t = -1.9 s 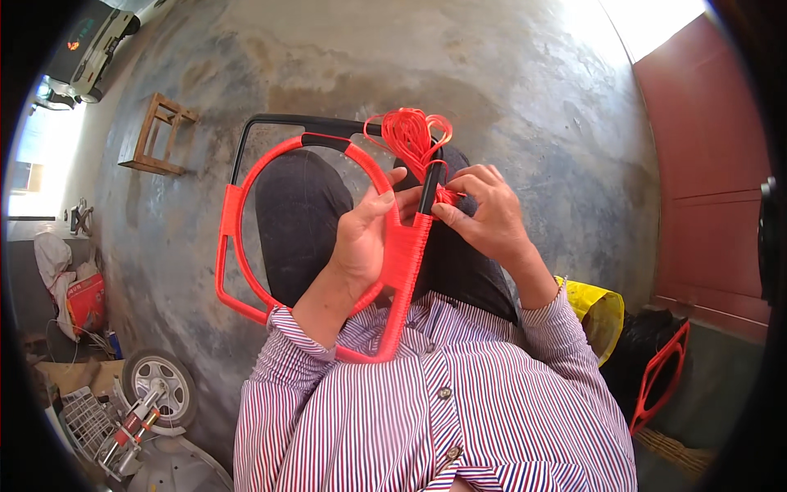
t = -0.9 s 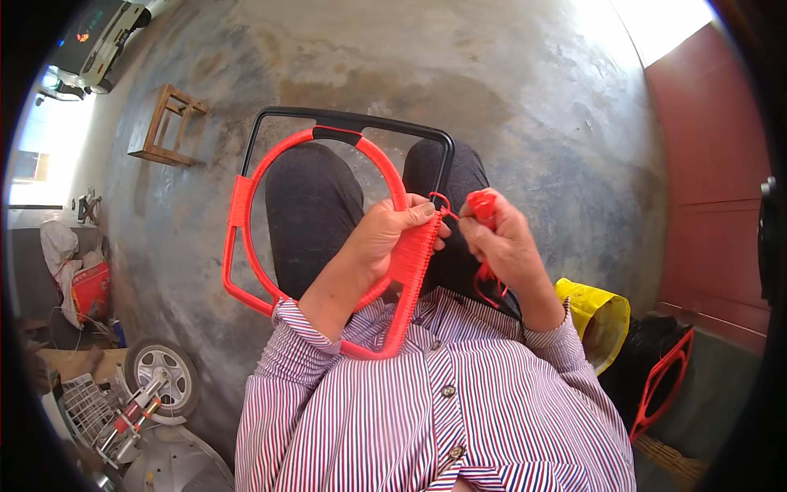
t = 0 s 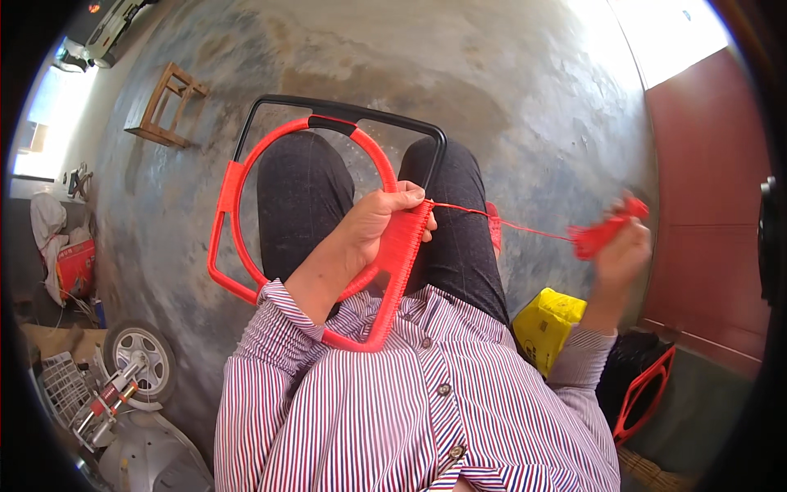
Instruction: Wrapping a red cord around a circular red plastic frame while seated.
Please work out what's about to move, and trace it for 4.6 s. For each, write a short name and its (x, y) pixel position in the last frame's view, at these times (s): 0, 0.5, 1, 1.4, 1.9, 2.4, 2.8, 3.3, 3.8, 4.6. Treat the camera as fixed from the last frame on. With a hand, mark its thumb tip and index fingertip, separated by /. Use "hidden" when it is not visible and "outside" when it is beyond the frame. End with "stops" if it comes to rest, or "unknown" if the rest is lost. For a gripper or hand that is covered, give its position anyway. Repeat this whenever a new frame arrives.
bundle of red cord: (607, 229) (442, 190) (491, 205) (605, 251) (502, 240) (525, 235) (424, 163) (426, 143) (598, 285) (527, 235)
left hand: (419, 191)/(420, 195) (426, 197)/(430, 203) (424, 195)/(423, 201) (424, 192)/(424, 198) (420, 192)/(421, 196) (416, 195)/(420, 190) (400, 185)/(391, 150) (397, 174)/(437, 180) (427, 196)/(436, 204) (426, 196)/(434, 202)
right hand: (631, 220)/(624, 194) (443, 186)/(442, 136) (505, 212)/(505, 197) (627, 232)/(622, 239) (485, 231)/(494, 242) (516, 220)/(516, 224) (437, 163)/(436, 154) (449, 200)/(461, 191) (613, 289)/(611, 265) (514, 223)/(518, 214)

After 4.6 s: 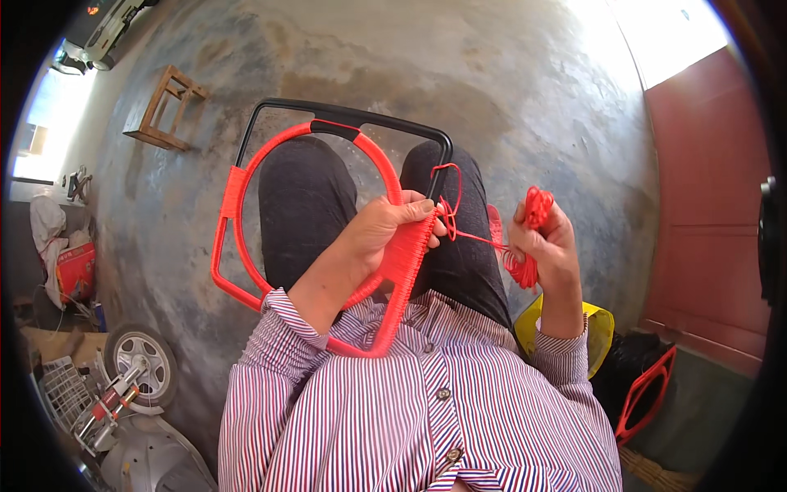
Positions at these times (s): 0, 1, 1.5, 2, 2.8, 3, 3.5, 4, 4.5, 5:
bundle of red cord: (529, 239) (560, 342) (475, 279) (444, 190) (544, 234) (465, 219) (509, 218) (423, 171) (424, 151) (624, 297)
left hand: (428, 201)/(436, 207) (424, 192)/(431, 200) (414, 207)/(412, 214) (425, 213)/(424, 221) (412, 198)/(417, 205) (415, 199)/(418, 204) (411, 199)/(416, 197) (394, 191)/(396, 159) (399, 185)/(427, 186) (420, 199)/(428, 208)
right hand: (516, 227)/(519, 218) (572, 334)/(570, 333) (471, 267)/(459, 252) (428, 181)/(426, 150) (545, 207)/(540, 202) (457, 222)/(452, 222) (502, 208)/(503, 203) (421, 173)/(412, 152) (447, 210)/(455, 202) (661, 292)/(651, 272)

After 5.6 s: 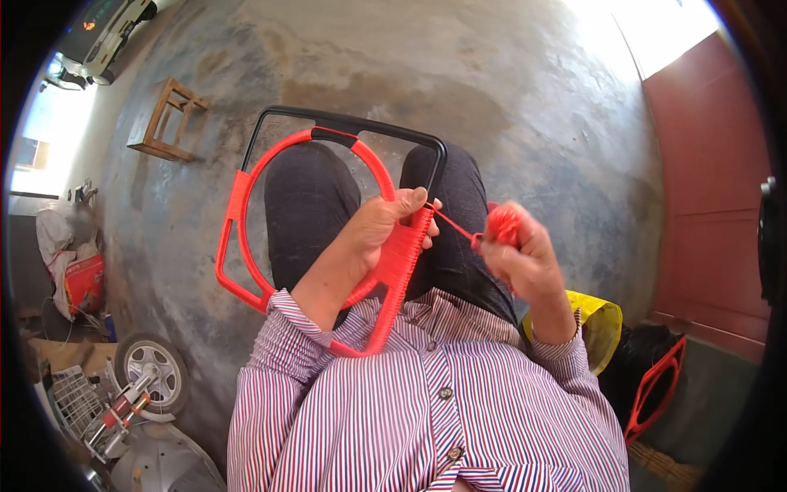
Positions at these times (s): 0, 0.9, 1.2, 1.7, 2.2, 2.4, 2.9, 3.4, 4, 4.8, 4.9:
bundle of red cord: (502, 234) (440, 187) (446, 162) (590, 230) (495, 230) (487, 259) (440, 160) (425, 148) (533, 229) (479, 272) (535, 233)
left hand: (424, 198)/(429, 208) (427, 200)/(430, 210) (426, 200)/(429, 210) (421, 196)/(421, 204) (418, 195)/(421, 202) (417, 193)/(427, 198) (398, 188)/(394, 162) (398, 182)/(430, 183) (421, 194)/(438, 203) (429, 196)/(433, 209) (425, 197)/(429, 206)
right hand: (486, 245)/(490, 236) (442, 181)/(445, 133) (445, 159)/(446, 146) (614, 194)/(603, 200) (475, 230)/(479, 234) (474, 269)/(477, 268) (446, 164)/(440, 138) (449, 203)/(463, 191) (576, 233)/(563, 218) (478, 244)/(478, 233) (538, 204)/(537, 197)

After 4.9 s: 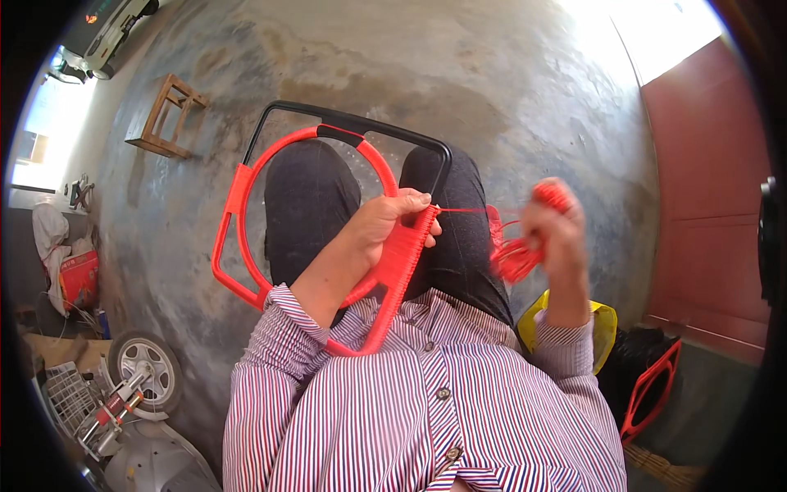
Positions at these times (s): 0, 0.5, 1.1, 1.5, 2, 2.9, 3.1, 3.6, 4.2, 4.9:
bundle of red cord: (531, 234) (491, 246) (443, 180) (480, 197) (541, 283) (452, 188) (440, 162) (428, 177) (486, 227) (644, 220)
left hand: (423, 196)/(427, 206) (423, 196)/(425, 207) (429, 201)/(433, 209) (425, 196)/(428, 208) (415, 187)/(420, 197) (396, 185)/(402, 161) (397, 186)/(421, 170) (401, 185)/(428, 179) (429, 207)/(433, 201) (418, 192)/(429, 196)
right hand: (534, 205)/(534, 198) (488, 254)/(475, 231) (431, 180)/(423, 149) (500, 206)/(502, 192) (547, 244)/(542, 259) (430, 177)/(439, 168) (480, 154)/(481, 145) (469, 212)/(473, 202) (489, 216)/(484, 199) (667, 204)/(658, 197)

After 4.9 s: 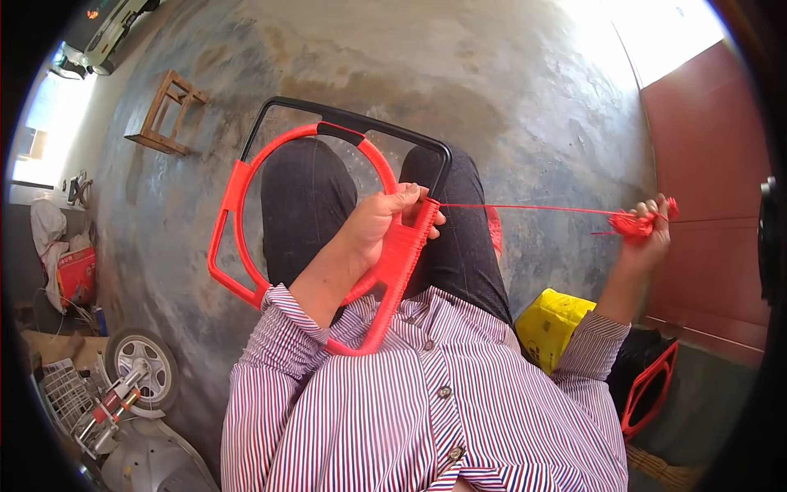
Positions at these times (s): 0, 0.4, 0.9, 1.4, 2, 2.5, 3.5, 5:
bundle of red cord: (641, 220) (477, 254) (440, 183) (554, 225) (484, 226) (525, 275) (449, 152) (546, 217)
left hand: (414, 191)/(425, 196) (410, 193)/(424, 196) (414, 193)/(428, 199) (411, 193)/(423, 195) (409, 192)/(423, 195) (400, 187)/(412, 189) (391, 172)/(433, 186) (425, 204)/(427, 192)
right hand: (663, 205)/(654, 197) (477, 256)/(467, 237) (430, 180)/(422, 154) (578, 192)/(564, 195) (470, 225)/(470, 229) (518, 265)/(521, 270) (455, 194)/(462, 176) (551, 201)/(545, 189)

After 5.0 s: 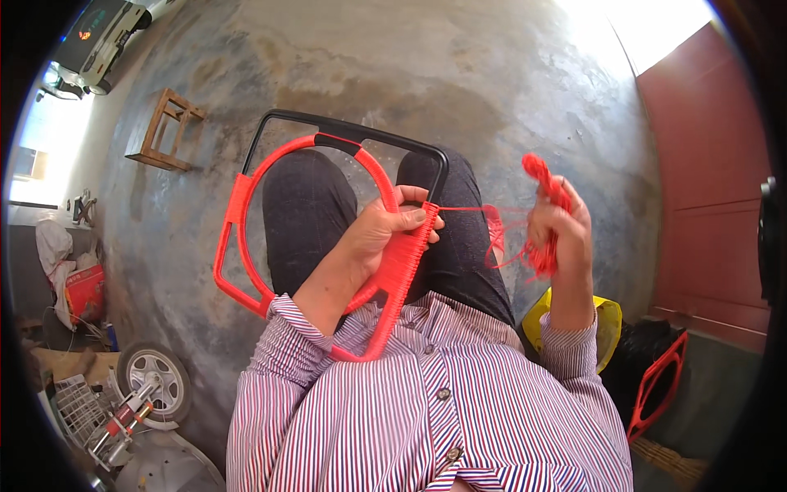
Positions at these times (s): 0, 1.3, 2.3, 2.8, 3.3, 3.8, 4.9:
bundle of red cord: (544, 215) (470, 214) (493, 237) (494, 188) (430, 164) (430, 151) (597, 221)
left hand: (422, 208)/(425, 196) (420, 203)/(428, 203) (414, 206)/(420, 192) (396, 189)/(409, 181) (386, 182)/(391, 163) (387, 185)/(419, 173) (413, 201)/(429, 196)
right hand: (548, 199)/(542, 187) (475, 213)/(485, 211) (474, 233)/(480, 251) (494, 179)/(490, 165) (432, 161)/(429, 154) (463, 172)/(470, 164) (604, 170)/(595, 163)

